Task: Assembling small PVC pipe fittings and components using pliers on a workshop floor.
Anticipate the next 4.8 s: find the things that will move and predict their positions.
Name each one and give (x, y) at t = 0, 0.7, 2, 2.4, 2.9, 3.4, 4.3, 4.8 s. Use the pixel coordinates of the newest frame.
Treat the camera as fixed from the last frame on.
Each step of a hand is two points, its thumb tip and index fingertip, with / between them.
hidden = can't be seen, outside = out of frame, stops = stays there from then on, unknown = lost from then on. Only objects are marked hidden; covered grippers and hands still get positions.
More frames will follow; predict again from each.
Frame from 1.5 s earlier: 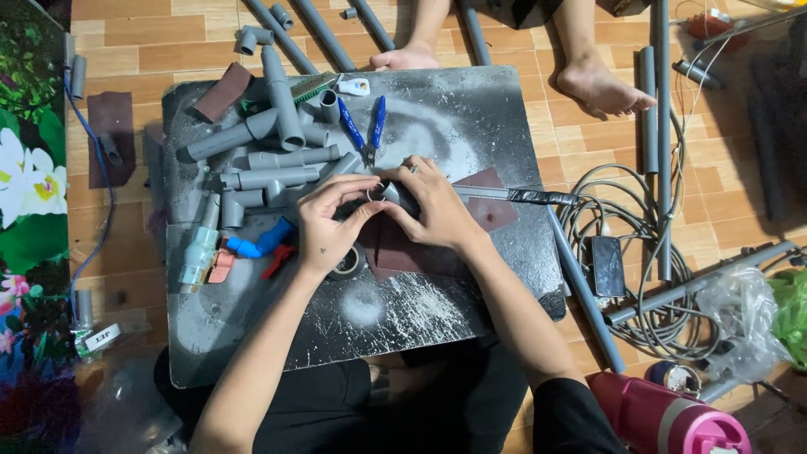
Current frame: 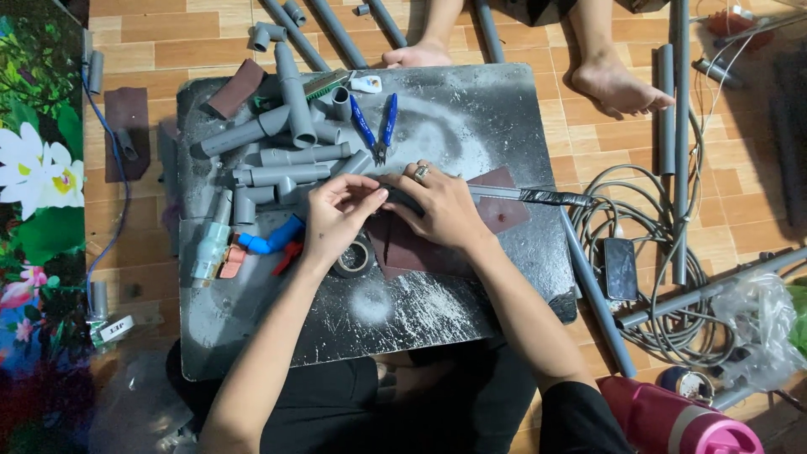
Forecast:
gray PVC tee fitting: (401, 199) (400, 201) (404, 204) (402, 201) (404, 203) (419, 197) stops
black smartphone: (619, 269) (619, 269) (619, 269) (619, 269) (619, 269) (619, 269) (626, 258) (700, 307)
left hand: (387, 194)/(377, 186) (384, 196)/(369, 196) (393, 201)/(363, 210) (393, 199)/(363, 208) (397, 193)/(380, 182) (394, 196)/(392, 178) (393, 190)/(386, 180) (400, 191)/(392, 178)
right hand: (386, 202)/(386, 182) (378, 217)/(389, 184) (385, 211)/(398, 192) (384, 209)/(391, 182) (392, 206)/(389, 158) (472, 219)/(484, 178) (608, 279)/(648, 270) (654, 334)/(709, 304)

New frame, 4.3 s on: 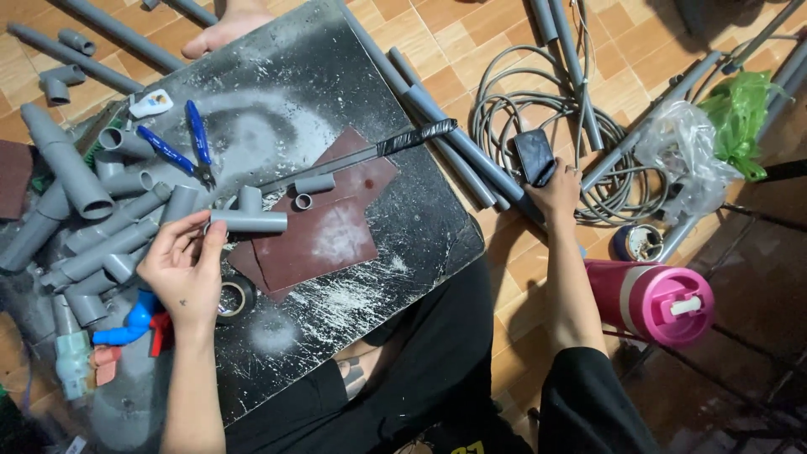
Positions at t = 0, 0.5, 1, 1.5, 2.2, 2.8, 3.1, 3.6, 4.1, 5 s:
gray PVC tee fitting: (248, 218) (258, 218) (259, 220) (259, 220) (260, 220) (259, 219) (260, 219) (257, 222) (253, 225) (199, 229)
black smartphone: (535, 156) (580, 201) (536, 260) (538, 262) (539, 261) (534, 261) (539, 240) (565, 166) (521, 185) (521, 185)
left hand: (220, 223)/(206, 217) (230, 220)/(214, 210) (230, 223)/(218, 215) (232, 223)/(219, 215) (232, 223)/(220, 215) (232, 222)/(219, 215) (231, 222)/(219, 214) (230, 225)/(214, 213) (227, 229)/(210, 217) (173, 242)/(160, 232)
right hand: (525, 185)/(559, 158) (546, 246)/(589, 192) (522, 303)/(545, 249) (524, 309)/(548, 249) (530, 324)/(544, 244) (547, 274)/(539, 236) (577, 244)/(540, 217) (594, 148)/(563, 144) (569, 136)/(570, 133) (192, 250)/(184, 142)

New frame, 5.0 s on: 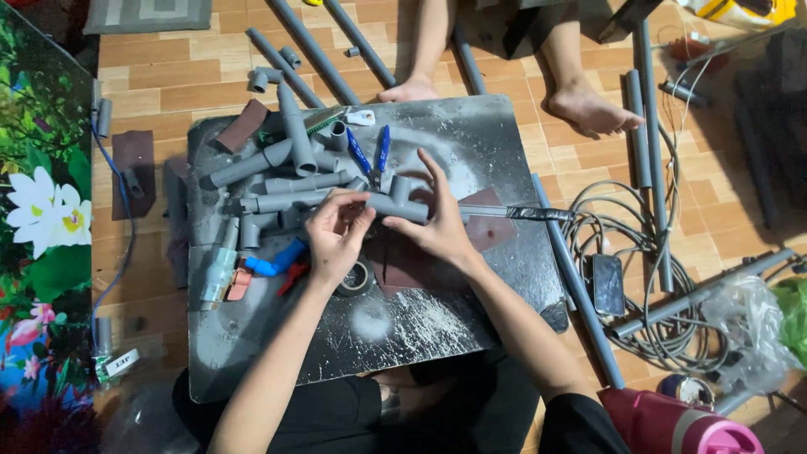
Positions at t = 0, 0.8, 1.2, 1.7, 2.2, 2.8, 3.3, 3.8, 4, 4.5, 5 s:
gray PVC tee fitting: (397, 206) (407, 207) (408, 211) (408, 214) (414, 218) stops
left hand: (374, 207)/(370, 197) (388, 220)/(375, 195) (383, 221)/(385, 201) (386, 225)/(388, 211) (393, 227)/(385, 217) (400, 227)/(392, 216) (403, 232)/(384, 224) (389, 227)/(387, 204) (386, 223)/(386, 203) (404, 225)/(389, 208) (401, 223)/(391, 206)
right hand: (384, 218)/(424, 144) (394, 224)/(400, 204) (398, 224)/(410, 208) (397, 221)/(391, 203) (400, 222)/(396, 215) (410, 207)/(405, 216) (414, 206)/(406, 221) (406, 207)/(401, 213) (402, 211)/(400, 211) (406, 214)/(408, 214) (404, 217)/(401, 206)

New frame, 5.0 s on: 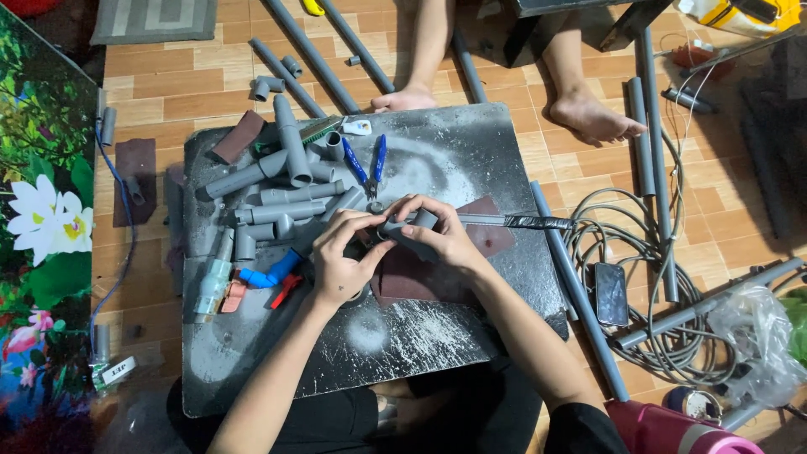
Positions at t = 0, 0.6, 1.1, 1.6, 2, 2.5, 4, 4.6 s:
left hand: (393, 235)/(383, 219) (393, 234)/(388, 220) (391, 233)/(391, 212) (393, 237)/(383, 214) (392, 238)/(382, 213) (390, 236)/(377, 212) (377, 228)/(380, 217) (379, 226)/(379, 216)
right hand: (398, 229)/(395, 218) (397, 230)/(392, 205) (400, 230)/(396, 200) (400, 231)/(395, 211) (401, 226)/(396, 205) (401, 230)/(395, 212) (396, 231)/(388, 226) (397, 230)/(389, 222)

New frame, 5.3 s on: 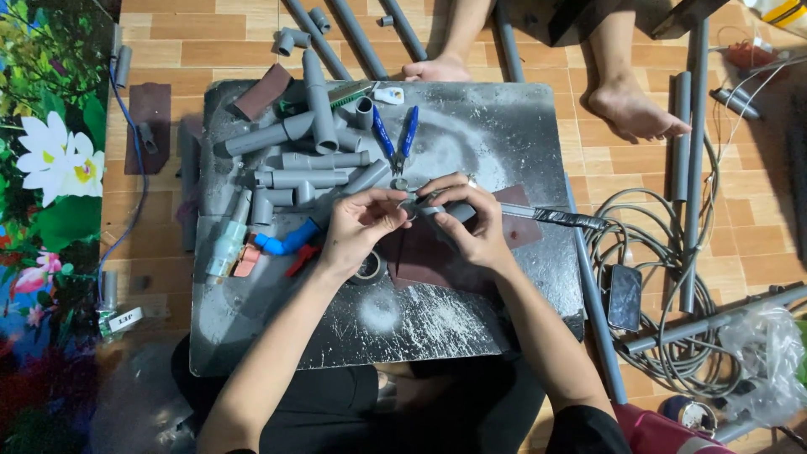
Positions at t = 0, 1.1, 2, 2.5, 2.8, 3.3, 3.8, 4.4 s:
gray PVC tee fitting: (445, 214) (445, 215) (445, 221) (452, 220) (462, 208) (472, 178) (456, 174) (458, 175)
small metal ring: (409, 206) (411, 206) (410, 210) (403, 210) (405, 210) (409, 212) (412, 223) (405, 220)
left hand: (411, 212)/(409, 193) (413, 220)/(409, 194) (416, 222)/(410, 215) (408, 216)/(403, 206) (410, 216)/(406, 213) (411, 217)/(410, 210) (418, 228)/(412, 223) (414, 227)/(407, 211)
right hand: (434, 213)/(429, 205) (437, 211)/(433, 213) (431, 215)/(428, 209) (443, 214)/(434, 203) (449, 193)/(445, 186) (462, 185)/(473, 160) (452, 182)/(454, 142) (416, 229)/(412, 218)

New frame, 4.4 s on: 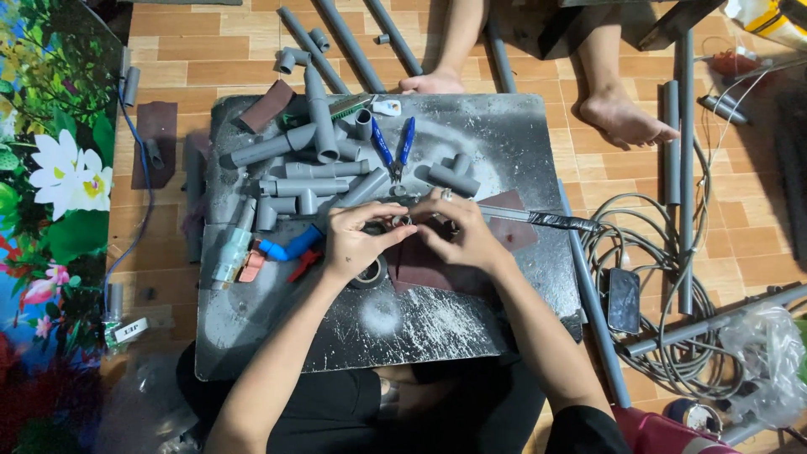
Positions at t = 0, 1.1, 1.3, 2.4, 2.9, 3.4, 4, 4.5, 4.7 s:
left hand: (413, 227)/(405, 211) (420, 238)/(410, 201) (420, 234)/(410, 212) (414, 228)/(417, 205) (411, 225)/(412, 207) (416, 238)/(413, 205) (410, 236)/(417, 205) (410, 230)/(418, 197) (410, 226)/(413, 195)
right hand: (414, 229)/(410, 219) (418, 235)/(417, 238) (418, 230)/(417, 231) (415, 221)/(411, 220) (411, 221)/(407, 220) (412, 227)/(409, 232) (412, 235)/(409, 237) (409, 226)/(413, 232) (408, 222)/(409, 228)

